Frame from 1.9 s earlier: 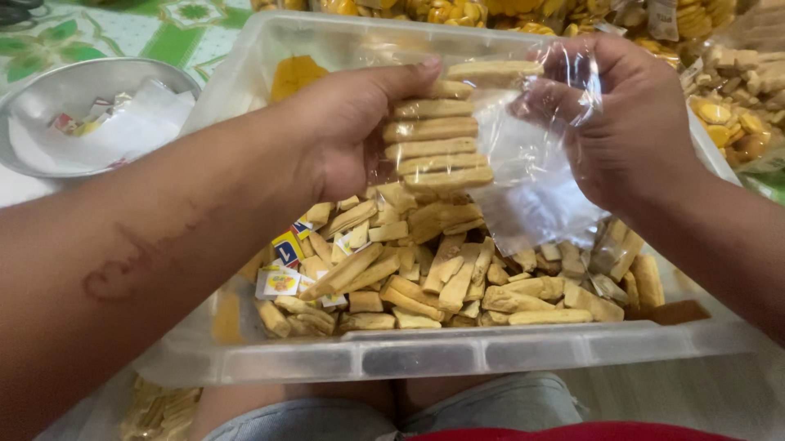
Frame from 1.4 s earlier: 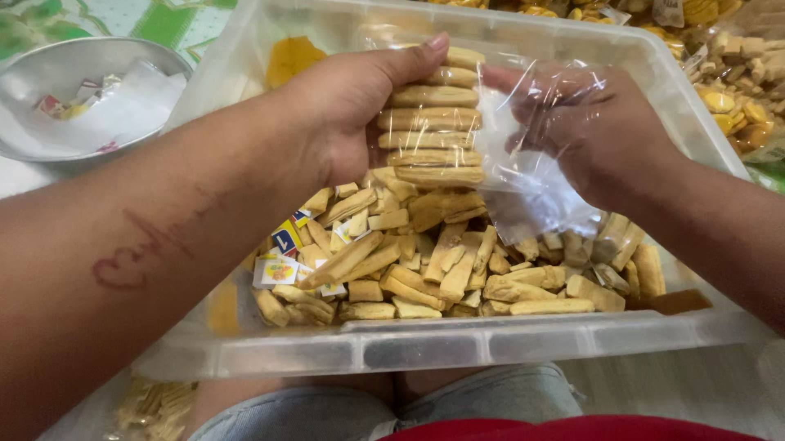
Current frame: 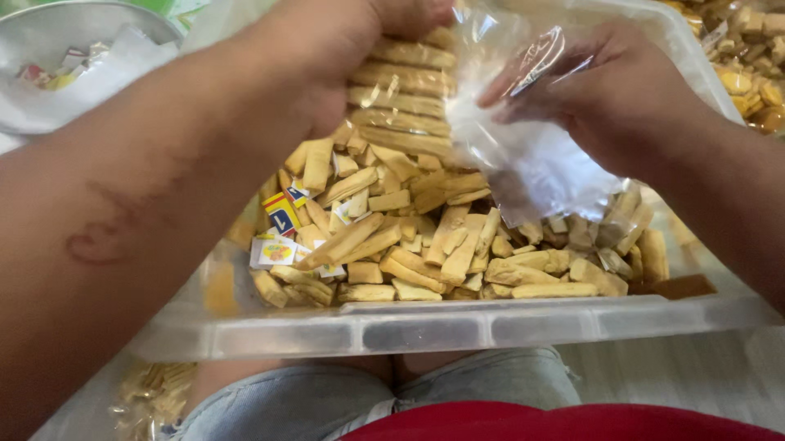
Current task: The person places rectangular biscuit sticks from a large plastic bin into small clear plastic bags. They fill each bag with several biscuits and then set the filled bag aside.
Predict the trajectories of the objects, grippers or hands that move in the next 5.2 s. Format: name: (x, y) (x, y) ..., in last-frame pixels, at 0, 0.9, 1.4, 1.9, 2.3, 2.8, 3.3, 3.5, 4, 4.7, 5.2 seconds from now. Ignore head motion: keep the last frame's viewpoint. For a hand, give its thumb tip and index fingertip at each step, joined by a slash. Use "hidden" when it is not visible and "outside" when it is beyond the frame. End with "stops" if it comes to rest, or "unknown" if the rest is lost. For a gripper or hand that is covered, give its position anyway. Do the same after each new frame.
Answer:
clear plastic bag of biscuit sticks: (448, 92) (428, 96) (425, 101) (368, 117) (352, 103) (350, 104) (346, 99) (346, 101) (346, 105) (379, 103) (397, 114)
rectangular biscuit stick: hidden hidden hidden hidden hidden hidden (455, 225) (455, 225) (460, 210) (541, 89) (495, 97)
left hand: (442, 6)/(448, 27) (434, 9)/(436, 34) (441, 18)/(444, 45) (360, 40)/(367, 63) (299, 23)/(312, 35) (301, 28)/(310, 36) (301, 23)/(306, 24) (301, 23)/(308, 26) (305, 16)/(324, 44) (331, 14)/(345, 50) (344, 33)/(363, 64)
right hand: (516, 107)/(504, 94) (455, 229)/(433, 208) (474, 246)/(431, 225) (501, 147)/(484, 144) (474, 144)/(468, 136) (466, 171)/(459, 142) (444, 195)/(419, 164) (458, 213)/(429, 207) (477, 210)/(484, 184) (565, 66)/(543, 63) (547, 91)/(536, 82)

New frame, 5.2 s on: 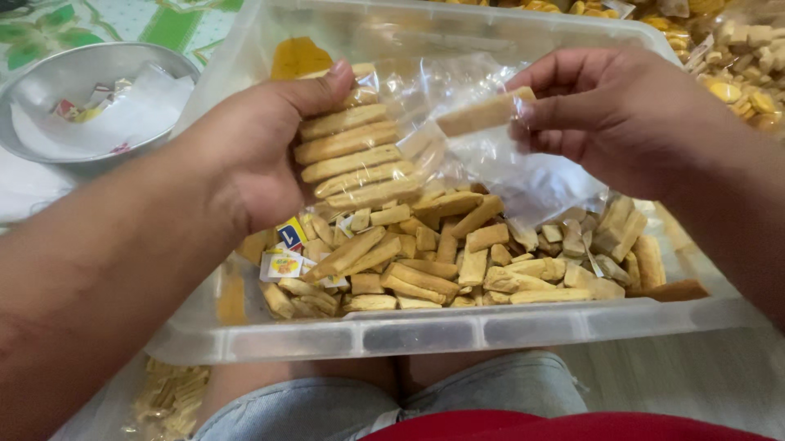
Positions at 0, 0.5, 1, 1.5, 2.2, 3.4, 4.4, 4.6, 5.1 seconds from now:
clear plastic bag of biscuit sticks: (395, 132) (442, 133) (444, 148) (442, 163) (432, 181) (439, 197) (436, 202) (441, 209) (447, 203)
rectangular biscuit stick: (486, 113) (478, 82) (475, 95) (462, 118) (456, 142) (445, 149) (430, 153) hidden hidden
left hand: (344, 64)/(362, 89) (391, 58)/(411, 84) (415, 80)/(435, 109) (433, 105)/(446, 130) (427, 130)/(437, 144) (433, 140)/(442, 153) (442, 145)/(446, 165) (449, 154)/(454, 171) (446, 148)/(449, 170)
right hand: (534, 105)/(523, 98) (522, 87)/(523, 76) (515, 99)/(520, 91) (490, 134)/(484, 116) (489, 142)/(454, 78) (474, 149)/(443, 128) (465, 156)/(432, 132) (456, 165)/(424, 137) (455, 155)/(424, 130)

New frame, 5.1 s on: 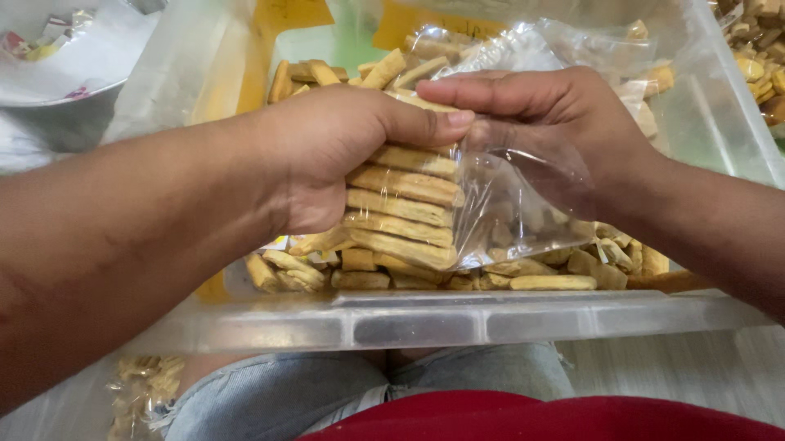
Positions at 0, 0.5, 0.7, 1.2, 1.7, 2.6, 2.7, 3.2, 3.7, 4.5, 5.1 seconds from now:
clear plastic bag of biscuit sticks: (454, 184) (455, 152) (473, 128) (483, 149) (454, 116) (445, 111) (440, 115) (450, 140) (443, 139) (444, 120) (449, 132)
left hand: (459, 121)/(459, 146) (431, 82)/(444, 108) (421, 60)/(438, 94) (454, 113)/(460, 115) (416, 67)/(425, 86) (432, 114)/(425, 57) (425, 119)/(421, 65) (449, 165)/(456, 104) (421, 149)/(418, 100) (433, 114)/(434, 79) (435, 136)/(435, 89)
right hand: (467, 130)/(433, 99) (506, 90)/(514, 84) (529, 58)/(535, 53) (486, 112)/(482, 97) (555, 41)/(543, 28) (526, 129)/(526, 123) (538, 105)/(524, 94) (474, 167)/(467, 139) (537, 121)/(536, 122) (540, 138)/(532, 131) (481, 165)/(473, 131)

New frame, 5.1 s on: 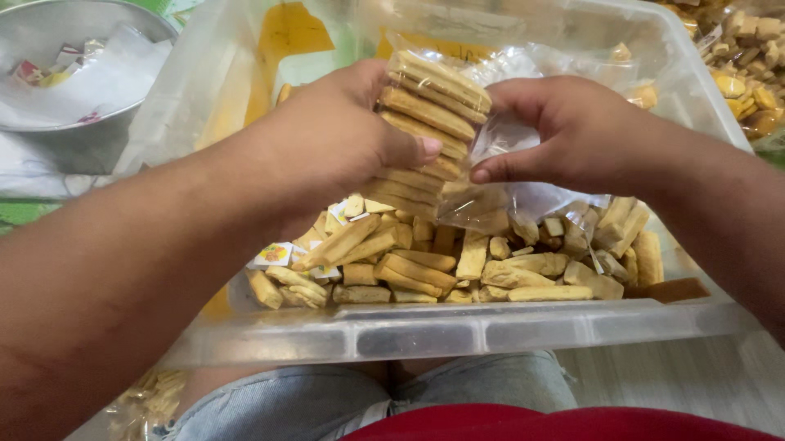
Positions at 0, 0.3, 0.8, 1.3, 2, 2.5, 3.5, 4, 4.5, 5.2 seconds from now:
clear plastic bag of biscuit sticks: (448, 145) (449, 149) (454, 151) (446, 141) (453, 160) (449, 173) (444, 150) (459, 163) (449, 145) (448, 151)
left hand: (435, 148)/(434, 104) (442, 156)/(445, 104) (448, 164)/(456, 110) (427, 129)/(376, 33) (443, 160)/(456, 132) (436, 179)/(445, 149) (425, 155)/(448, 144) (449, 179)/(478, 123) (430, 157)/(436, 106) (423, 170)/(450, 156)
right hand: (479, 175)/(470, 143) (470, 180)/(459, 153) (473, 183)/(464, 165) (517, 104)/(513, 111) (486, 167)/(464, 127) (494, 159)/(473, 133) (504, 147)/(503, 149) (491, 166)/(474, 134) (519, 128)/(516, 129) (503, 138)/(486, 106)

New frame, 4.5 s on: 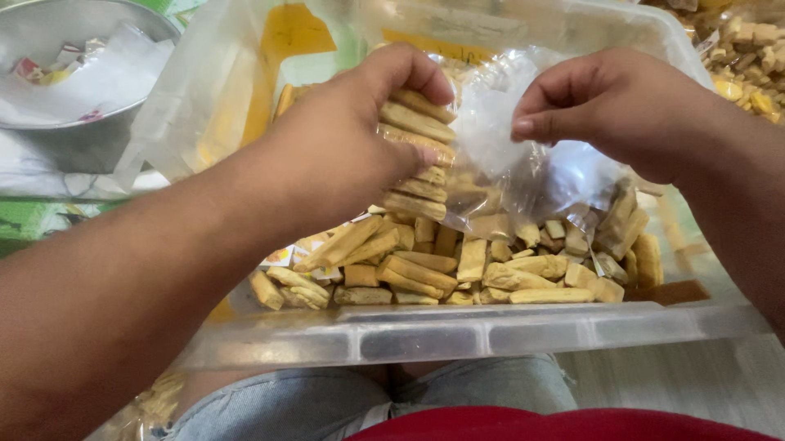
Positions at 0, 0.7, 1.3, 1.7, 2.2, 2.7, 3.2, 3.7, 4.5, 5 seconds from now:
clear plastic bag of biscuit sticks: (451, 147) (450, 153) (449, 162) (454, 166) (458, 151) (455, 140) (451, 146) (456, 154) (462, 147) (450, 143)
left hand: (432, 159)/(439, 108) (426, 172)/(453, 158) (410, 177)/(450, 173) (421, 177)/(469, 152) (439, 181)/(454, 130) (435, 166)/(441, 114) (426, 176)/(443, 167) (429, 184)/(477, 167) (418, 178)/(466, 149) (405, 158)/(431, 119)
right hand: (521, 130)/(518, 131) (506, 140)/(488, 108) (499, 183)/(502, 181) (496, 180)/(482, 140) (513, 178)/(515, 173) (538, 137)/(527, 123) (523, 146)/(513, 141) (498, 163)/(487, 150) (503, 151)/(486, 139) (544, 117)/(538, 113)

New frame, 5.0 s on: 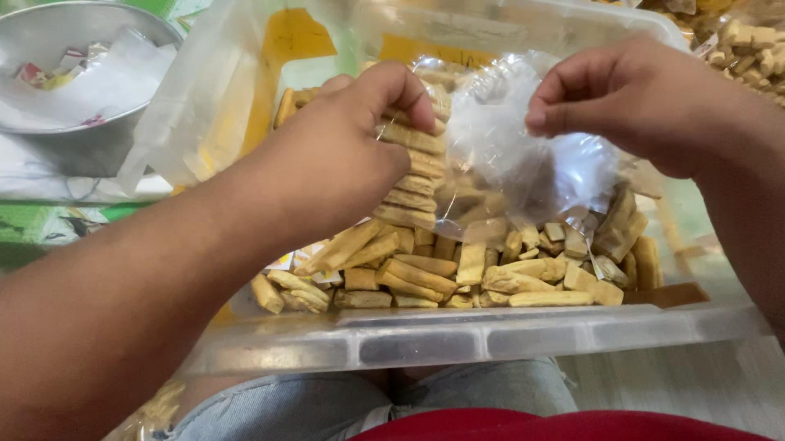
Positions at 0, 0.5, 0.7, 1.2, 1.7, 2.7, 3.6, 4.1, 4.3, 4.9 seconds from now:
clear plastic bag of biscuit sticks: (444, 149) (462, 152) (462, 149) (452, 164) (417, 202) (366, 241) (390, 152) (446, 55) (450, 59) (458, 64)
small printed paper label: hidden hidden hidden hidden hidden hidden hidden hidden (512, 42) (486, 109)
left hand: (398, 165)/(424, 126) (437, 210)/(467, 147) (445, 207)/(469, 134) (423, 204)/(463, 164) (406, 219)/(417, 211) (340, 263)/(367, 251) (354, 166)/(382, 124) (398, 49)/(391, 29) (427, 76)/(426, 52) (437, 66)/(436, 31)
right hand: (538, 122)/(532, 119) (480, 210)/(460, 168) (473, 206)/(473, 184) (502, 182)/(476, 133) (521, 202)/(524, 195) (351, 149)/(332, 143) (438, 67)/(431, 62) (564, 12)/(572, 22) (546, 31)/(554, 21) (503, 71)/(488, 79)

